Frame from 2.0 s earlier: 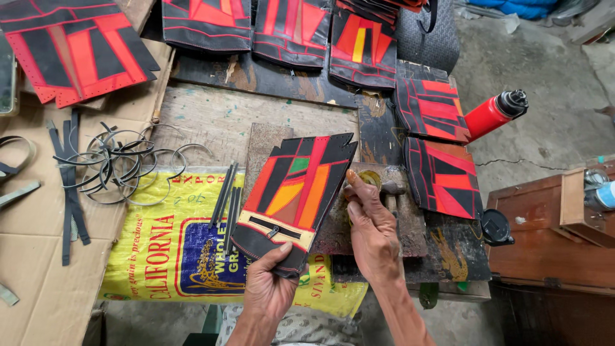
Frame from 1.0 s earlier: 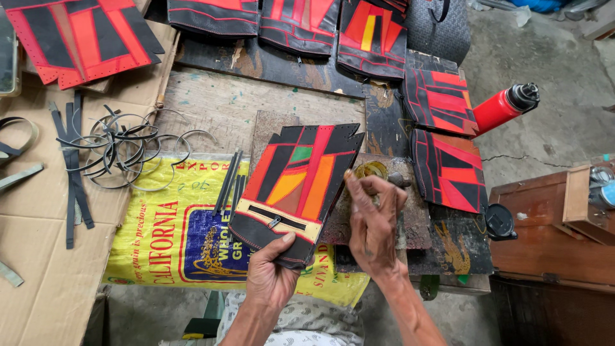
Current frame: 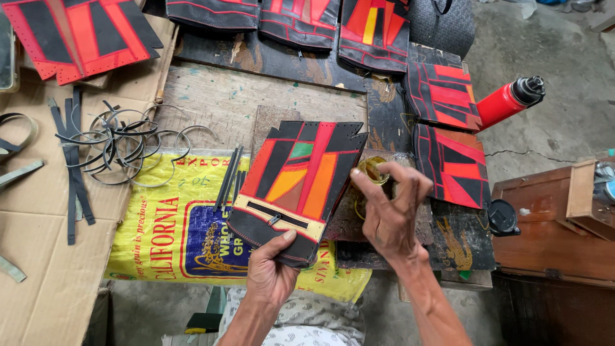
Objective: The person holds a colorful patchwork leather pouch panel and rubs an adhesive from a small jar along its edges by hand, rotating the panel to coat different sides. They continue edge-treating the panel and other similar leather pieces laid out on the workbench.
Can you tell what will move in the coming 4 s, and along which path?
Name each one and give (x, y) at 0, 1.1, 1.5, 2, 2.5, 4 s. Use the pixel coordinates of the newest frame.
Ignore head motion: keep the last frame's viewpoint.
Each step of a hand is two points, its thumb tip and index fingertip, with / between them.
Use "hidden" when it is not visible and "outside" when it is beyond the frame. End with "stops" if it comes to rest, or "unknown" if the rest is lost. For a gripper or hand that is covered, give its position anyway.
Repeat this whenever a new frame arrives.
patchwork leather pouch with cream zipper strip: (296, 188) (283, 179) (285, 173) stops
left hand: (288, 234)/(289, 214) (274, 223)/(278, 208) (276, 217)/(279, 215) (281, 212)/(285, 212) (287, 210)/(288, 197) (285, 213)/(286, 201)
right hand: (372, 191)/(356, 173) (404, 191)/(378, 179) (407, 180)/(383, 178) (403, 176)/(381, 180) (344, 219)/(333, 187) (353, 213)/(334, 189)

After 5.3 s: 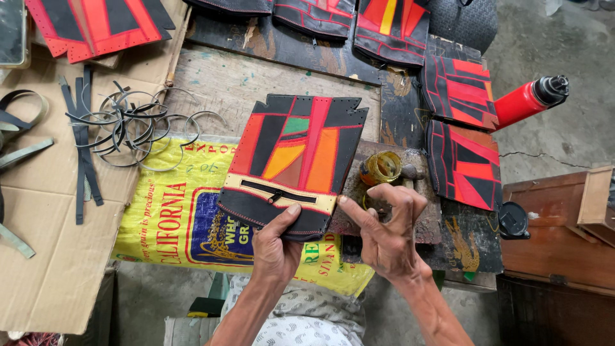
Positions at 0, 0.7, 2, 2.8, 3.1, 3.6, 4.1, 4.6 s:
patchwork leather pouch with cream zipper strip: (294, 163) (299, 179) (281, 186) (283, 188) (283, 187) (284, 186) (283, 183) (285, 178)
left hand: (292, 208)/(290, 194) (288, 228)/(289, 208) (282, 249)/(280, 223) (283, 252)/(286, 234) (283, 253)/(286, 236) (284, 252)/(284, 228) (283, 250)/(285, 228) (286, 246)/(287, 224)
right hand: (369, 212)/(343, 200) (419, 160)/(402, 133) (418, 176)/(400, 183) (395, 195)/(383, 173) (399, 193)/(389, 164) (399, 196)/(388, 168) (393, 209)/(370, 193) (392, 213)/(362, 204)

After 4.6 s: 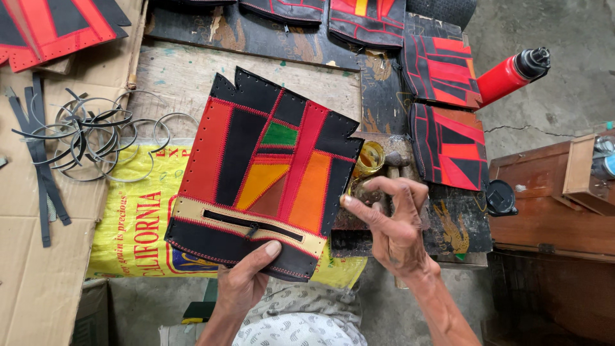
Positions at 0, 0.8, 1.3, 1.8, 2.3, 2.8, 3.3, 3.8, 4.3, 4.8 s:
patchwork leather pouch with cream zipper strip: (265, 176) (271, 167) (268, 158) (271, 155) (273, 156) (272, 161) (268, 161) (274, 168) (277, 175) (278, 176)
left hand: (271, 246)/(271, 224) (278, 239)/(275, 215) (280, 228)/(274, 205) (283, 222)/(275, 199) (285, 221)/(275, 194) (280, 217)/(273, 193) (276, 215)/(267, 192) (271, 217)/(274, 203) (271, 222)/(280, 209) (271, 227)/(278, 211)
right hand: (376, 204)/(344, 198) (379, 202)/(346, 197) (372, 222)/(344, 224) (363, 233)/(329, 237) (363, 237)/(325, 248) (346, 241)/(322, 233) (358, 240)/(319, 243) (342, 222)/(322, 203) (354, 226)/(329, 211) (368, 202)/(343, 188)

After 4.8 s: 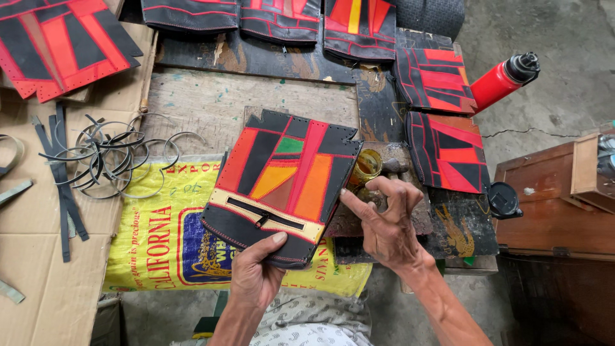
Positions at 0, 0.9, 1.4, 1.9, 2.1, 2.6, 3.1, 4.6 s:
patchwork leather pouch with cream zipper strip: (282, 186) (283, 190) (271, 170) (268, 166) (270, 165) (308, 169) (309, 139) (317, 117)
left hand: (276, 236)/(283, 221) (284, 245)/(280, 219) (285, 224)/(271, 199) (285, 224)/(270, 202) (286, 226)/(271, 204) (263, 195)/(273, 166) (266, 163)/(279, 150) (251, 213)/(273, 171)
right hand: (368, 207)/(343, 194) (369, 203)/(372, 153) (342, 248)/(337, 197) (360, 218)/(385, 171) (355, 214)/(392, 169) (379, 209)/(397, 148) (311, 202)/(294, 169) (375, 151)/(402, 102)

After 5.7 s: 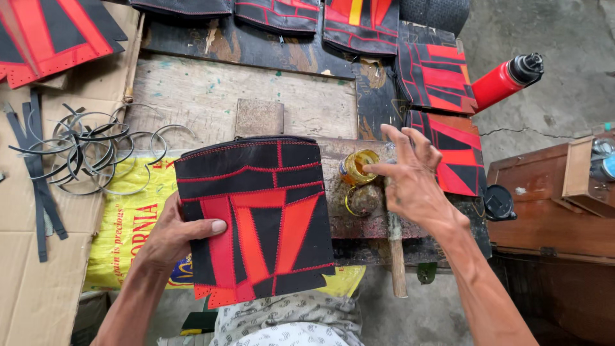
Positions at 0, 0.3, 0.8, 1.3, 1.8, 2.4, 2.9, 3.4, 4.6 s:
patchwork leather pouch with cream zipper strip: (257, 217) (259, 221) (263, 227) (267, 237) (263, 235) (266, 237) (267, 224) (263, 208) (249, 183)
left hand: (223, 224)/(225, 184) (222, 229)/(228, 189) (225, 232)/(227, 191) (229, 236)/(238, 195) (225, 236)/(241, 197) (225, 232)/(238, 193) (227, 223)/(236, 179) (224, 212)/(232, 170) (210, 193)/(215, 160)
right hand: (399, 188)/(368, 172) (391, 178)/(363, 171) (400, 178)/(371, 175) (393, 176)/(375, 176) (341, 206)/(328, 164) (335, 215)/(326, 173) (341, 237)/(327, 186) (339, 245)/(324, 197) (350, 253)/(326, 239)

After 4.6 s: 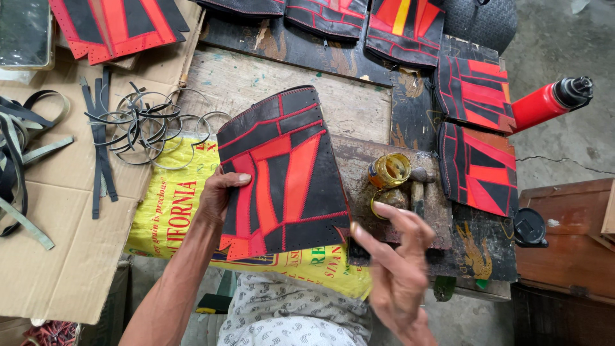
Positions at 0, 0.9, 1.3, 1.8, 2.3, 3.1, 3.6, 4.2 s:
patchwork leather pouch with cream zipper strip: (281, 175) (323, 151) (321, 177) (314, 190) (320, 190) (316, 187) stops
left hand: (244, 179)/(251, 150) (267, 215)/(266, 186) (289, 215)/(292, 208) (288, 224)/(286, 223) (295, 225)/(297, 220) (291, 225)/(292, 223) (291, 224)/(291, 222) (294, 223)/(297, 217)
right hand: (375, 251)/(354, 232) (360, 164)/(377, 127) (424, 183)/(420, 150) (424, 176)/(405, 176) (368, 234)/(367, 184) (397, 183)/(380, 148) (391, 184)/(376, 150) (371, 223)/(345, 209)

